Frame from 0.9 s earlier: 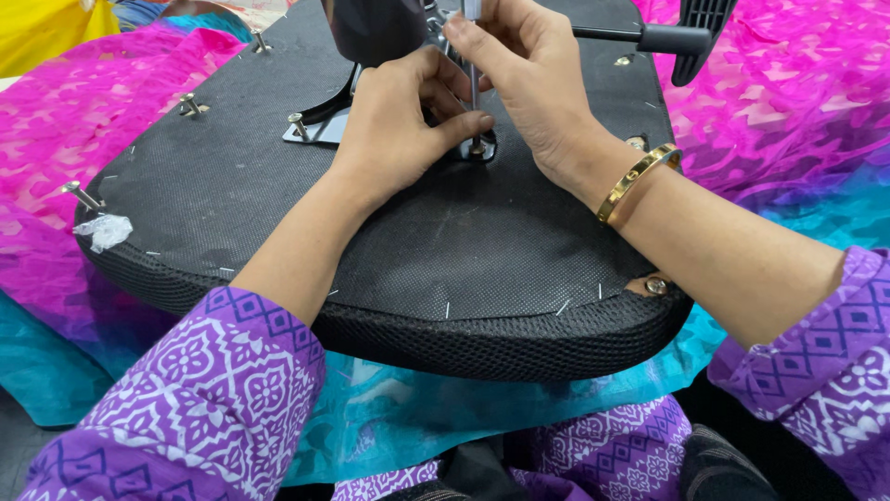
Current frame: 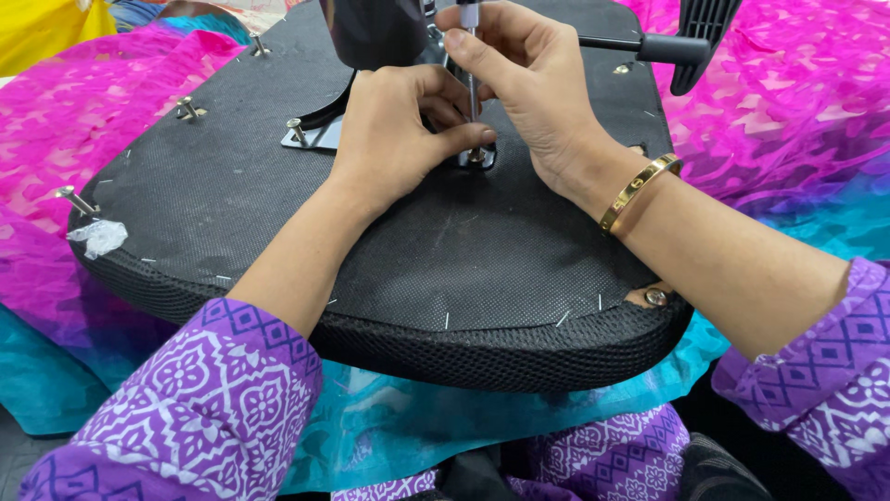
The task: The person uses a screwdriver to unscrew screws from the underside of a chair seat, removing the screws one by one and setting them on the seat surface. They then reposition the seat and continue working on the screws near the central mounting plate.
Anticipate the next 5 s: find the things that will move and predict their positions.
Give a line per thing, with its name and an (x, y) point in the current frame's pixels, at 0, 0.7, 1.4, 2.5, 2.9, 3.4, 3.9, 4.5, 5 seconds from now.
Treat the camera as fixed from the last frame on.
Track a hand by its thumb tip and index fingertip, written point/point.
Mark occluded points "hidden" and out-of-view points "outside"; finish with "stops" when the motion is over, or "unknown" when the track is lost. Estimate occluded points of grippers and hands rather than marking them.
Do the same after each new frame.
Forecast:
slim metal screwdriver: (471, 58) (467, 60) (468, 60) (459, 60) (458, 59) (471, 67) (503, 24) (475, 58) (476, 62)
left hand: (487, 138)/(463, 119) (488, 138)/(472, 126) (482, 110)/(466, 110) (484, 112)/(460, 105) (485, 125)/(458, 122) (481, 147)/(476, 117) (490, 142)/(481, 120) (494, 140)/(474, 116) (483, 134)/(464, 123)
right hand: (454, 40)/(445, 27) (451, 40)/(444, 21) (457, 26)/(437, 16) (450, 30)/(446, 58) (436, 43)/(430, 57) (447, 32)/(442, 41) outside/(480, 26) outside/(474, 26) (466, 16)/(456, 33)

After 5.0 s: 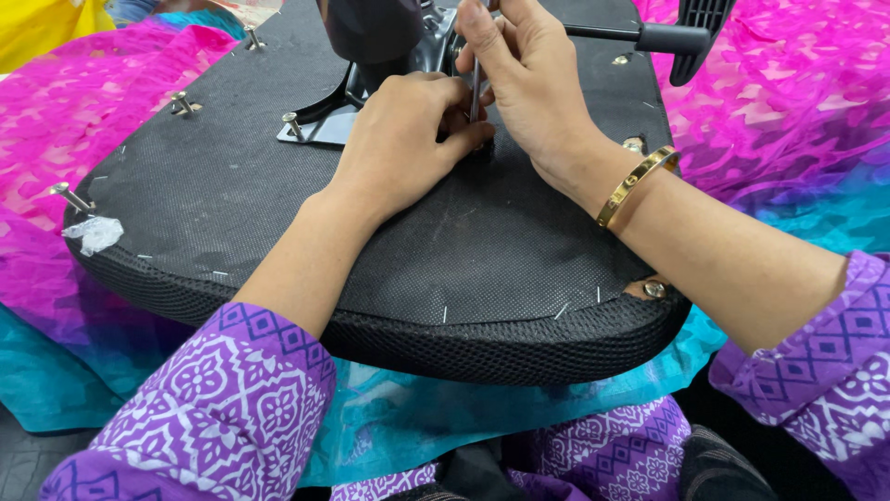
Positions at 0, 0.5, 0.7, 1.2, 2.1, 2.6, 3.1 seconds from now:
slim metal screwdriver: (478, 63) (475, 61) (474, 61) (461, 58) (465, 67) (474, 64) (473, 71)
left hand: (485, 134)/(466, 123) (487, 143)/(461, 131) (484, 144)/(458, 129) (490, 130)/(452, 131) (489, 113)/(453, 117) (488, 111)/(461, 109) (481, 97)/(472, 102)
right hand: (468, 16)/(459, 33) (460, 16)/(451, 37) (455, 16)/(455, 38) (442, 40)/(446, 17) (446, 44)/(446, 17) (443, 41)/(439, 20) (461, 29)/(466, 36)

